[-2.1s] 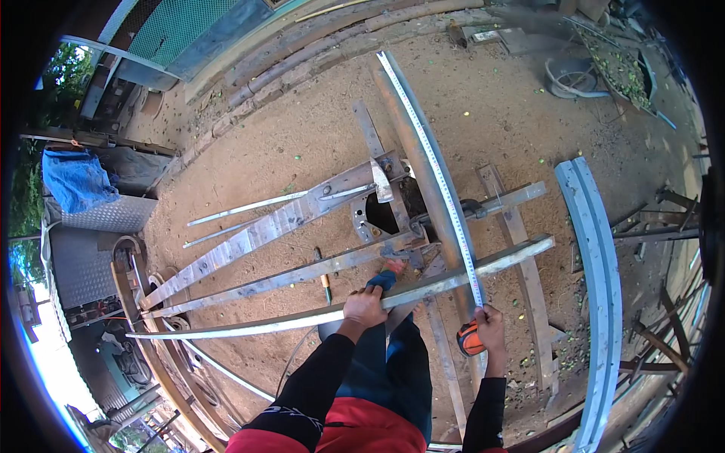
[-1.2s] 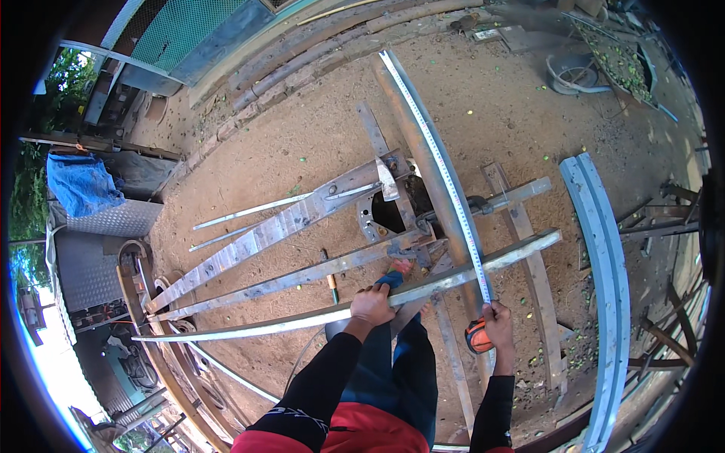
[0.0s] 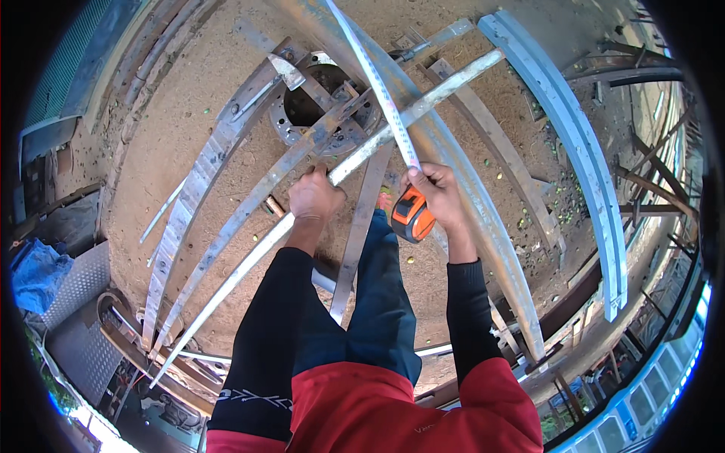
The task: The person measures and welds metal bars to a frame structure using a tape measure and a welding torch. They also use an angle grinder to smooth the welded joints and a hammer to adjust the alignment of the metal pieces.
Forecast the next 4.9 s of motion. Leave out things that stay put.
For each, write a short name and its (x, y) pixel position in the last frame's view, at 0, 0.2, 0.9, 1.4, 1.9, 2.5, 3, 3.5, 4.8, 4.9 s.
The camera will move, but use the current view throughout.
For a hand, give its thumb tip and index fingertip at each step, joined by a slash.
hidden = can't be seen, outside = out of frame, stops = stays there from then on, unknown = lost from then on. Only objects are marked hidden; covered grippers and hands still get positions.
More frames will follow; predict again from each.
orange and black tape measure: (412, 215) (402, 297) (354, 330) (379, 286) (396, 256) stops
long silver square metal tube: (283, 226) (298, 213) (248, 237) (248, 237) (248, 237) (248, 237) (262, 230) stops
welding electrode holder with wooden handle: (274, 206) (274, 206) (274, 206) (284, 213) (298, 285) (319, 434) (391, 401) (423, 336) (481, 352) (486, 351)
left hand: (332, 188)/(322, 174) (347, 180)/(336, 163) (268, 296)/(269, 292) (289, 220)/(280, 220) (291, 318)/(287, 316) (312, 369)/(315, 357) (269, 246)/(252, 220) (265, 243)/(250, 224) (261, 238)/(248, 222) (261, 238)/(248, 222)
right hand: (412, 170)/(407, 185) (413, 268)/(403, 277) (366, 306)/(356, 308) (392, 252)/(392, 250) (378, 290)/(378, 286) (319, 355)/(320, 349) (380, 306)/(376, 307) (388, 265)/(373, 267) (429, 270)/(417, 286) (432, 271)/(419, 288)

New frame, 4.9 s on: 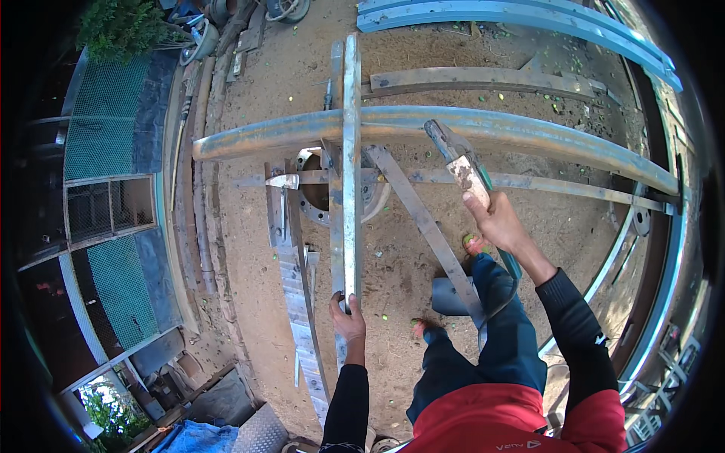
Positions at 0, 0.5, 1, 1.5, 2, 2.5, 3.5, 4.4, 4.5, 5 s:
long silver square metal tube: (351, 292) (350, 292) (350, 298) (347, 301) stops
welding electrode holder with wooden handle: (466, 179) (462, 170) (453, 237) (435, 239) (427, 239) (423, 241) (437, 236) (414, 243) (415, 242) (431, 241)
left hand: (353, 296)/(339, 294) (352, 294)/(338, 293) (350, 295)/(340, 293) (345, 301)/(337, 296) (338, 303)/(331, 299) (338, 304)/(330, 300) (332, 305)/(332, 308) stops
right hand: (466, 198)/(479, 224) (464, 188)/(475, 216) (442, 250)/(448, 252) (427, 251)/(434, 252) (418, 249)/(427, 249) (414, 252)/(427, 252) (427, 247)/(435, 247) (406, 255)/(423, 253) (408, 254)/(425, 251) (420, 253)/(436, 253)

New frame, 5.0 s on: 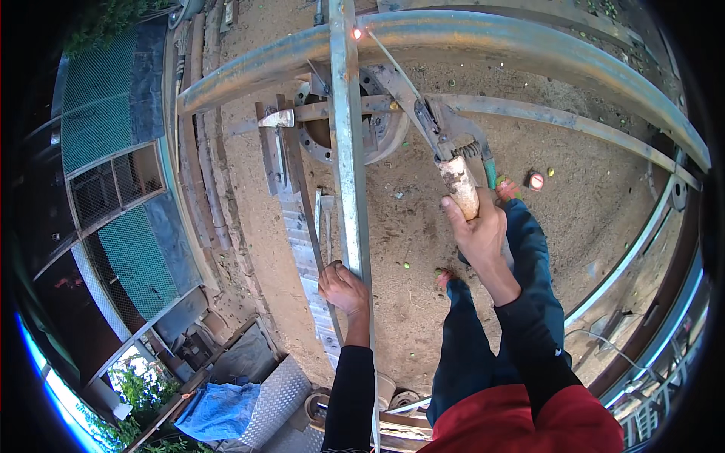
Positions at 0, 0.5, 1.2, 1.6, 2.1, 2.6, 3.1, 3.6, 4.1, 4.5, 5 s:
orange and black tape measure: (535, 180) (535, 180) (535, 180) (535, 180) (535, 180) (535, 180) (535, 180) (535, 180) (535, 180) (531, 174) (517, 235)
long silver square metal tube: (357, 260) (360, 260) (361, 261) (361, 261) (360, 262) (359, 261) (356, 262) (347, 268) outside stops
welding electrode holder with wooden handle: (459, 183) (442, 179) (453, 180) (447, 176) (441, 176) (449, 174) (458, 178) (554, 266) (582, 286) (580, 285) (597, 291)
left hand: (339, 266)/(338, 265) (342, 265)/(341, 264) (342, 264)/(341, 262) (342, 264)/(341, 264) (342, 264)/(341, 264) (341, 264)/(339, 263) (339, 266)/(338, 264) (324, 270)/(328, 269) (530, 217)/(527, 209) (539, 193)/(536, 172) (526, 251)/(523, 215)
right hand: (444, 201)/(466, 201) (430, 200)/(457, 198) (434, 200)/(458, 198) (431, 198)/(455, 196) (427, 195)/(446, 193) (433, 192)/(450, 192) (447, 200)/(454, 202) (536, 288)/(538, 285) (568, 295)/(565, 296) (579, 295)/(573, 296) (583, 309)/(578, 305)

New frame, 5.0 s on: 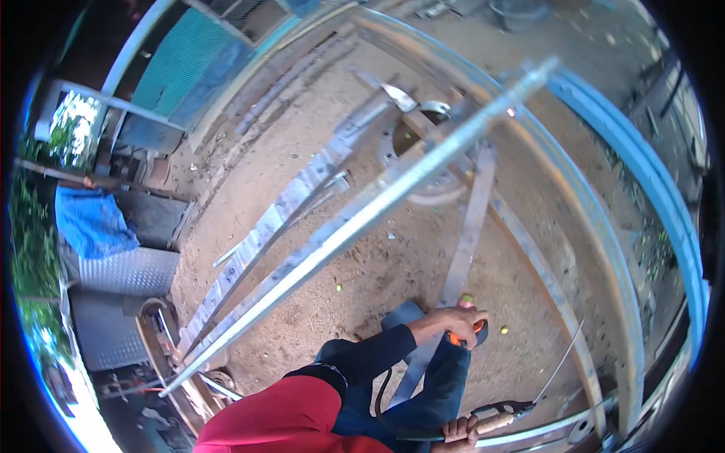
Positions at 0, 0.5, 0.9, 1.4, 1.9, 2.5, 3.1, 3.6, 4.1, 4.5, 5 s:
orange and black tape measure: (467, 333) (246, 398) (273, 444) (212, 438) (182, 433) (183, 451) (164, 419) (203, 440) outside (232, 451) (195, 430)
welding electrode holder with wooden handle: (494, 421) (203, 365) (158, 387) (148, 404) (154, 405) (158, 428) (153, 405) (144, 387) (136, 408) (136, 405) (149, 406)
left hand: (464, 349)/(481, 325) (231, 389)/(245, 386) (265, 446)/(268, 439) (212, 444)/(209, 434) (176, 432)/(175, 425) outside/(180, 447) (161, 422)/(165, 418) (198, 435)/(200, 435) (226, 451)/(231, 451) (223, 446)/(227, 447) (187, 425)/(188, 426)
right hand: (472, 427)/(470, 422) (221, 382)/(228, 384) (163, 394)/(167, 394) (151, 408)/(154, 408) (160, 410)/(164, 411) (168, 436)/(171, 435) (162, 413)/(161, 410) (153, 396)/(156, 395) (146, 413)/(147, 413) (145, 409)/(145, 410) (159, 413)/(157, 409)

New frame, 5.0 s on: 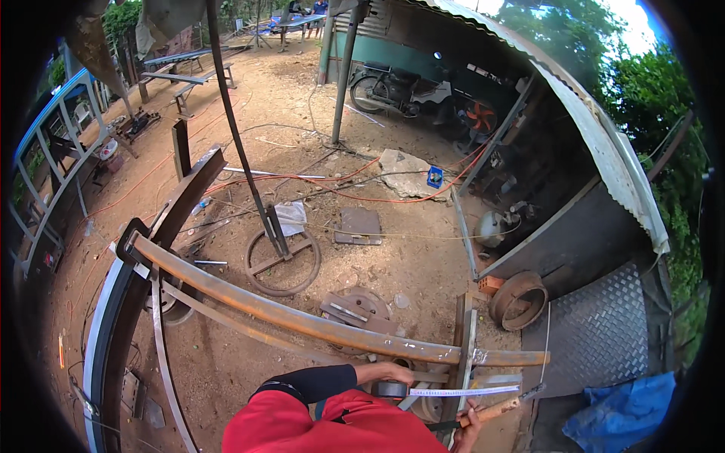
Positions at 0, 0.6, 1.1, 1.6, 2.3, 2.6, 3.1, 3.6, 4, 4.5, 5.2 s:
orange and black tape measure: (390, 388) (391, 404) (335, 370) (306, 364) (396, 369) (395, 365) (394, 361) (389, 364) (391, 361) (393, 361) (404, 380)
long silver square metal tube: (462, 385) (462, 385) (462, 385) (462, 385) (462, 385) (462, 385) outside (452, 451) (459, 448) (460, 446) (467, 444)
welding electrode holder with wooden handle: (496, 410) (463, 418) (461, 427) (484, 429) outside outside (487, 449) (475, 442) (485, 438) (487, 436) (499, 434)
left hand: (409, 389)/(405, 389) (407, 410)/(401, 410) (350, 385)/(338, 387) (324, 366)/(316, 369) (410, 361)/(402, 365) (408, 356)/(400, 361) (408, 350)/(397, 351) (402, 352)/(390, 353) (404, 351)/(392, 352) (405, 350)/(394, 351) (419, 370)/(412, 375)
right hand: (470, 410)/(477, 409) (443, 414)/(445, 415) (442, 420)/(442, 424) (465, 422)/(469, 423) outside outside (474, 442)/(474, 444) (463, 435)/(463, 437) (469, 435)/(469, 436) (470, 433)/(471, 434) (480, 430)/(483, 431)

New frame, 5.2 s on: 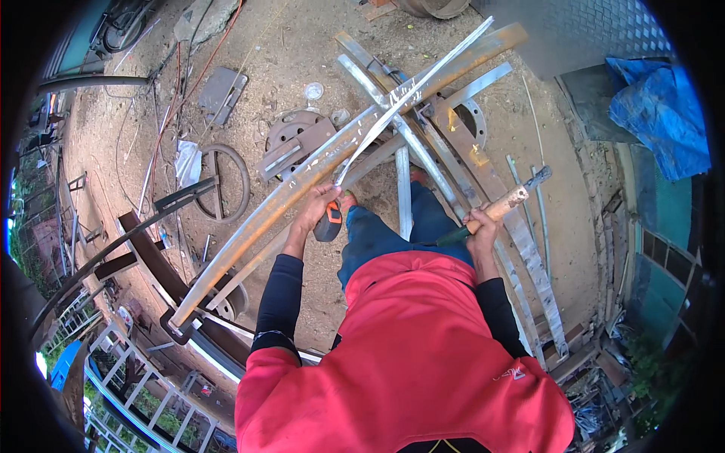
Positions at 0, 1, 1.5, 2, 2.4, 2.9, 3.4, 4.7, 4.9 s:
orange and black tape measure: (328, 222) (284, 227) (260, 220) stops
long silver square metal tube: (473, 232) (466, 220) (457, 209) (457, 209) (457, 209) (444, 180) stops
welding electrode holder with wooden handle: (506, 203) (493, 217) (400, 184) (316, 245) (348, 267) (377, 257) (396, 234) (397, 224) (394, 225)
left hand: (340, 189)/(341, 198) (270, 206)/(266, 211) (315, 211)/(313, 199) (352, 257)/(341, 254) (375, 271)/(362, 267) (394, 255)/(386, 250) (409, 239)/(404, 240) (420, 231)/(415, 231) (417, 233)/(412, 234)
right hand: (474, 210)/(482, 208) (460, 225)/(468, 222) (389, 213)/(387, 206) (460, 161)/(459, 171) (450, 165)/(452, 174) (437, 171)/(447, 170) (437, 176)/(447, 169) stops

